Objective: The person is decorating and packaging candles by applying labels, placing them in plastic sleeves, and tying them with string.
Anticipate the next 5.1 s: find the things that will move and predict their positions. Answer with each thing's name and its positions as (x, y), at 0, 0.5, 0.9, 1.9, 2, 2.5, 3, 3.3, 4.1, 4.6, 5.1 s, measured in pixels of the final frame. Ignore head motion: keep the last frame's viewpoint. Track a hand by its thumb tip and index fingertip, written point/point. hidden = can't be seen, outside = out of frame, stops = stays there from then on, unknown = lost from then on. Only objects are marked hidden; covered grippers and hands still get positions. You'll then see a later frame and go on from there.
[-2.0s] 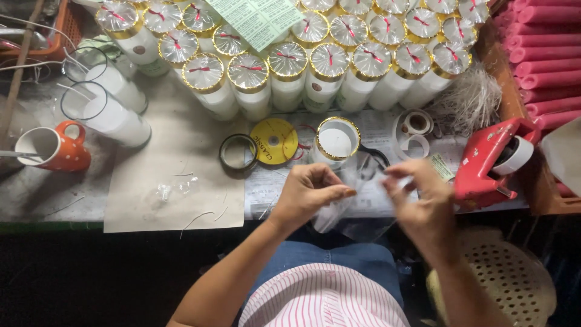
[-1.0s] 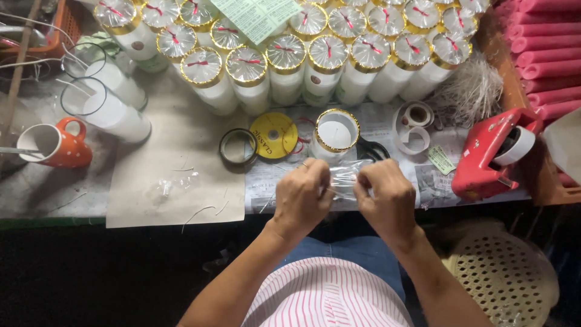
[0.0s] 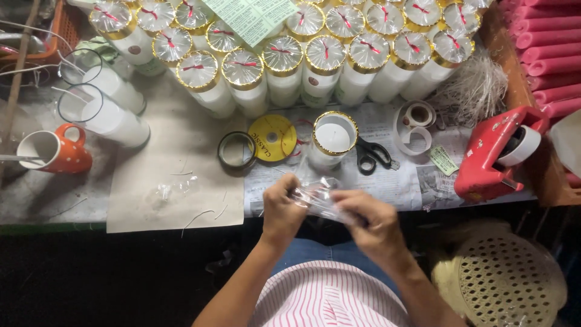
white glass candle with gold rim: (331, 141) (331, 141) (331, 141) (331, 141) (331, 141) (373, 152) (358, 169) (352, 170) (338, 144) stops
clear plastic wrapping sheet: (320, 198) (329, 192) (342, 186) (303, 189) (293, 186) (309, 179) (324, 189) (322, 190) (333, 173) (344, 112) (349, 118)
left hand: (319, 189)/(297, 198) (307, 200)/(308, 194) (343, 226)/(332, 220) (274, 189)/(288, 175) (265, 179)/(277, 167) (284, 189)/(294, 164) (329, 179)/(328, 154) (319, 176)/(324, 143) (314, 162)/(309, 146) (315, 103)/(306, 84) (298, 118)/(336, 100)
right hand: (340, 212)/(337, 207) (337, 202)/(354, 200) (362, 176)/(369, 176) (334, 178)/(348, 141) (325, 153)/(341, 108) (381, 152)/(407, 124) (371, 179)/(402, 164) (351, 188)/(381, 156) (349, 145)/(350, 148) (376, 110)/(375, 107) (385, 145)/(373, 107)

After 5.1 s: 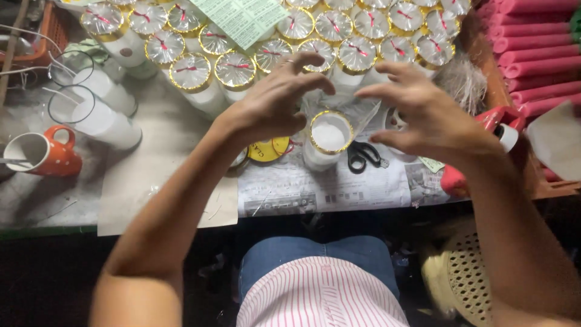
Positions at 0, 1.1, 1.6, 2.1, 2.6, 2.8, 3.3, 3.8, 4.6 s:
white glass candle with gold rim: (328, 141) (328, 141) (328, 160) (320, 155) (322, 164) stops
clear plastic wrapping sheet: (340, 114) (333, 132) (331, 166) (308, 155) (302, 170) (303, 172) (306, 167) (313, 170) (314, 171)
left hand: (291, 114)/(327, 96) (344, 112)/(330, 118) (349, 106)/(315, 128) (265, 113)/(269, 130) (243, 158)/(246, 157) (256, 190)/(253, 178) (246, 153)/(235, 155) (304, 160)/(299, 159) (299, 159)/(295, 160)
right hand: (375, 138)/(363, 102) (356, 161)/(356, 142) (347, 194)/(352, 180) (385, 152)/(378, 154) (378, 152)/(375, 151) (379, 152)/(375, 151) (380, 153)/(378, 150) (375, 158)/(375, 145) (352, 160)/(353, 158)

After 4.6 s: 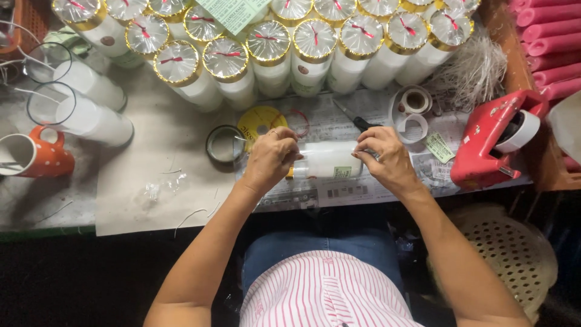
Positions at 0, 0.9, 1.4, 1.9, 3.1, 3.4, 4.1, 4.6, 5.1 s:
left hand: (299, 154)/(295, 155) (295, 154)/(307, 151) (306, 177)/(306, 147) (303, 176)/(307, 145) (300, 180)/(306, 147) (300, 180)/(306, 148) (304, 177)/(303, 149) (305, 176)/(303, 147) (304, 180)/(296, 148)
right hand: (356, 154)/(357, 153) (374, 146)/(374, 151) (538, 171)/(529, 169) (517, 162)/(519, 158) (349, 145)/(353, 139) (348, 125)/(350, 116) (513, 162)/(514, 162) (483, 186)/(484, 189) (310, 165)/(310, 156)

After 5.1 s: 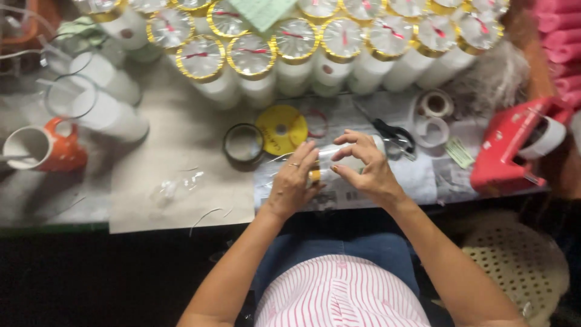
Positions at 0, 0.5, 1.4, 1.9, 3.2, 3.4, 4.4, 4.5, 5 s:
white glass candle with gold rim: (343, 162) (340, 165) (374, 136) (358, 146) (363, 146) (366, 144) (359, 142) (359, 140) (363, 143)
clear plastic wrapping sheet: (329, 165) (330, 166) (377, 133) (360, 141) (365, 142) (367, 140) (359, 139) (359, 137) (364, 141)
left hand: (324, 183)/(319, 151) (324, 181)/(310, 144) (364, 156)/(359, 113) (349, 148)/(345, 112) (370, 146)/(367, 130) (371, 145)/(368, 130) (361, 140)/(361, 133) (359, 140)/(359, 134) (357, 139)/(356, 139)
right hand: (334, 169)/(335, 160) (318, 147)/(327, 130) (358, 161)/(380, 126) (352, 174)/(384, 131) (534, 167)/(532, 171) (548, 170)/(548, 169) (368, 152)/(375, 145) (362, 150)/(371, 141) (390, 105)/(388, 109)

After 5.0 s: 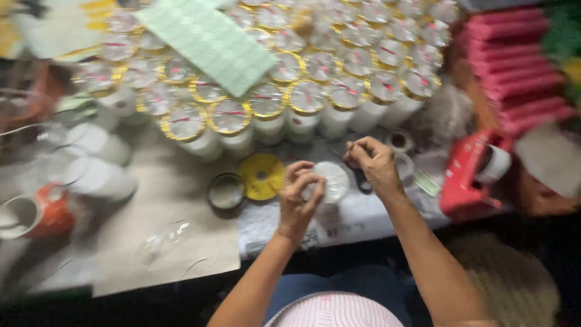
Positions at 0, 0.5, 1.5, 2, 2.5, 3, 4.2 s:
white glass candle with gold rim: (330, 183) (330, 186) (325, 187) (328, 186) (353, 208) (335, 187) (331, 186)
clear plastic wrapping sheet: (330, 182) (333, 184) (325, 184) (329, 183) (348, 198) (345, 176) (333, 169)
left hand: (323, 180)/(322, 180) (327, 180)/(326, 180) (306, 182)/(306, 162) (306, 204)/(306, 193) (368, 223)/(346, 185) (345, 212)/(322, 163) (261, 223)/(258, 207)
right hand: (353, 146)/(352, 149) (490, 188)/(490, 191) (332, 190)/(332, 184) (320, 156)/(312, 165) (376, 208)/(378, 178) (415, 154)/(411, 136) (470, 122)/(466, 124)

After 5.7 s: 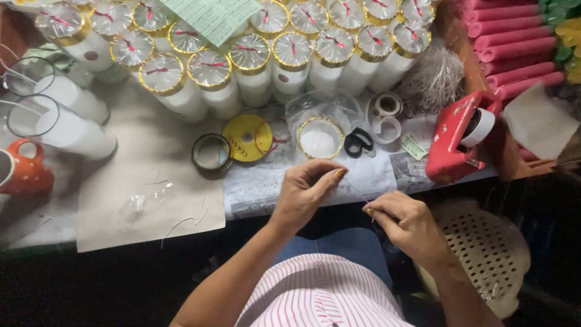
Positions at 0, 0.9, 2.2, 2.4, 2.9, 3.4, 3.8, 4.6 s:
white glass candle with gold rim: (320, 143) (318, 147) (323, 159) stops
clear plastic wrapping sheet: (321, 123) (324, 126) (327, 134) (332, 132) (342, 136) (343, 136) (344, 138) (338, 135)
thin white string: (358, 194) (367, 151) hidden hidden hidden (362, 132) (359, 118) (330, 122)
left hand: (343, 169)/(348, 165) (320, 161)/(294, 103) (345, 158)/(340, 126) (342, 145)/(336, 138) (334, 135)/(335, 141) (334, 135)/(334, 141) (334, 136)/(335, 143) (334, 134)/(330, 137)
right hand: (369, 208)/(363, 209) (352, 160)/(361, 135) (316, 132)/(315, 129) (332, 133)/(328, 132) (353, 135)/(341, 126) (371, 131)/(365, 134) (374, 119)/(368, 129) (343, 124)/(335, 119)

